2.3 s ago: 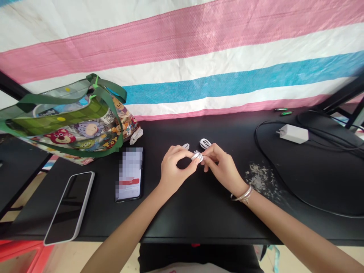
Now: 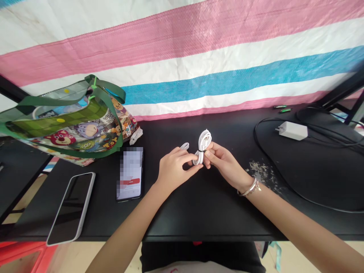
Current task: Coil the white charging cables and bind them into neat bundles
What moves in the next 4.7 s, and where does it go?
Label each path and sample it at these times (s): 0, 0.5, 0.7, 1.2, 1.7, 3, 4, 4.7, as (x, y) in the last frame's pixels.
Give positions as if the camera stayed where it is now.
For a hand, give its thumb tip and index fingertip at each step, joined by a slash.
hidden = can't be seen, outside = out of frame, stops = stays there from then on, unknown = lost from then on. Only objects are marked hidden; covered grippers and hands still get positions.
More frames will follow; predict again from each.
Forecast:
white charging cable: (202, 149) (203, 152) (202, 156) (198, 169) (201, 161) (195, 155) (199, 153) (201, 148)
left hand: (200, 162)/(195, 165) (192, 157)/(192, 160) (188, 155)/(191, 157) (187, 152)/(193, 159) (192, 157)/(200, 164) (192, 155)/(199, 153) (180, 158)/(192, 153) (178, 155)/(185, 149)
right hand: (205, 150)/(206, 157) (201, 153)/(207, 166) (200, 159)/(205, 165) (197, 165)/(198, 169) (193, 164)/(202, 165) (195, 161)/(196, 154) (201, 156)/(203, 155) (205, 153)/(206, 157)

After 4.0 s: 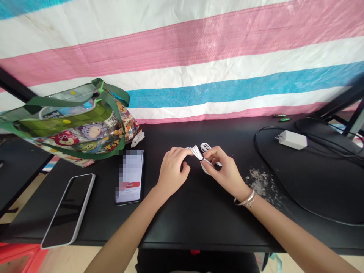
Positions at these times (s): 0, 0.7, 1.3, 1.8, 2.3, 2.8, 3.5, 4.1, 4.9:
white charging cable: hidden (182, 155) (184, 167) (184, 167) (184, 166) (182, 167) (184, 168) (185, 167) (186, 165)
small black cable tie: hidden hidden hidden hidden hidden hidden hidden (197, 160) (230, 144)
left hand: (182, 162)/(193, 158) (179, 160)/(186, 153) (184, 162)/(186, 150) (185, 163)/(186, 147) (184, 167)/(187, 151) (182, 165)/(182, 163) (181, 155)/(184, 155) (198, 163)/(199, 158) (187, 163)/(184, 158)
right hand: (202, 161)/(205, 160) (206, 158)/(207, 162) (202, 158)/(198, 164) (201, 160)/(194, 160) (204, 157)/(198, 161) (199, 165)/(195, 171) (201, 163)/(195, 168) (196, 168)/(193, 165) (230, 143)/(228, 146)

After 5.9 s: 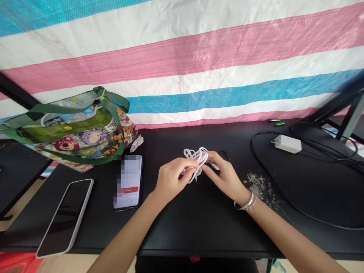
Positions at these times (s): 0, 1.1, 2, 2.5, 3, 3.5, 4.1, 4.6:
white charging cable: (196, 165) (200, 172) (193, 169) (190, 175) (194, 173) (197, 172) (190, 168) (185, 166)
left hand: (192, 165)/(196, 168) (197, 166)/(198, 166) (173, 146)/(173, 150) (183, 152)/(182, 155) (195, 160)/(198, 165) (204, 175)/(201, 174) (195, 161)/(198, 162) (187, 156)/(191, 150)
right hand: (200, 164)/(195, 158) (203, 164)/(203, 168) (212, 157)/(210, 167) (207, 176)/(204, 180) (210, 166)/(209, 176) (203, 167)/(208, 174) (196, 174)/(194, 174) (193, 185)/(189, 186)

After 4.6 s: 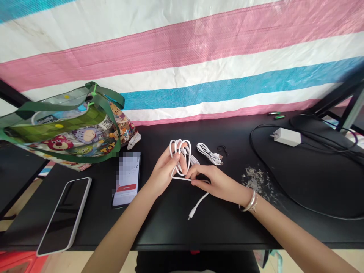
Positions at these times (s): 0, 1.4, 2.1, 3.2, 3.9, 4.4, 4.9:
white charging cable: (182, 162) (188, 161) (191, 170) (195, 171) (196, 170) (204, 170) (201, 172)
left hand: (183, 153)/(188, 146) (182, 151)/(187, 148) (191, 156)/(204, 165) (205, 171)/(210, 174) (202, 165)/(209, 165) (200, 164)/(206, 162) (204, 169)/(209, 172)
right hand: (191, 181)/(187, 182) (229, 150)/(219, 167) (206, 159)/(205, 168) (202, 162)/(194, 161) (205, 155)/(199, 161) (214, 150)/(210, 153) (199, 163)/(194, 161)

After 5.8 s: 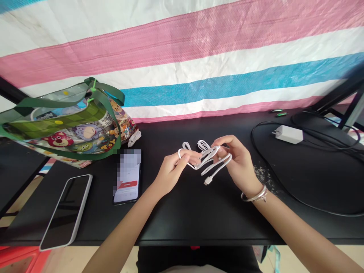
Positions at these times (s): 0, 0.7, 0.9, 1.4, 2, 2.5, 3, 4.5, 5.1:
white charging cable: (205, 162) (215, 165) (209, 166) (208, 167) (212, 173) (217, 166) (219, 167) (202, 169) (204, 168)
left hand: (193, 153)/(202, 159) (190, 154)/(196, 160) (198, 164)/(200, 158) (193, 166)/(192, 153) (172, 143)/(174, 147) (145, 129)/(146, 136) (183, 146)/(184, 151) (192, 156)/(196, 159) (195, 161)/(198, 167)
right hand: (214, 147)/(215, 148) (220, 148)/(221, 146) (214, 156)/(214, 152) (211, 155)/(211, 154) (223, 143)/(213, 150) (234, 129)/(229, 140) (230, 132)/(227, 145) (204, 156)/(200, 161) (211, 150)/(202, 153)

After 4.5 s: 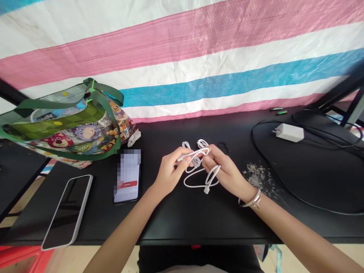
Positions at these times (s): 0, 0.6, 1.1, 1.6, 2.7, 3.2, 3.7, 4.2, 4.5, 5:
white charging cable: (201, 168) (203, 167) (205, 162) (199, 162) (202, 171) (200, 175) (192, 174) (182, 172) (183, 173) (193, 181)
left hand: (191, 156)/(195, 158) (194, 161)/(197, 166) (188, 154)/(190, 158) (167, 138)/(166, 142) (190, 155)/(193, 144) (193, 160)/(201, 149) (192, 154)/(192, 159) (190, 149)/(187, 151) (191, 150)/(188, 152) (195, 155)/(194, 157)
right hand: (203, 156)/(199, 160) (210, 150)/(201, 153) (233, 136)/(211, 141) (236, 129)/(219, 140) (198, 155)/(201, 162) (187, 166)/(194, 168) (189, 166)/(195, 169) (186, 184)/(177, 190) (190, 184)/(179, 191) (183, 182)/(186, 189)

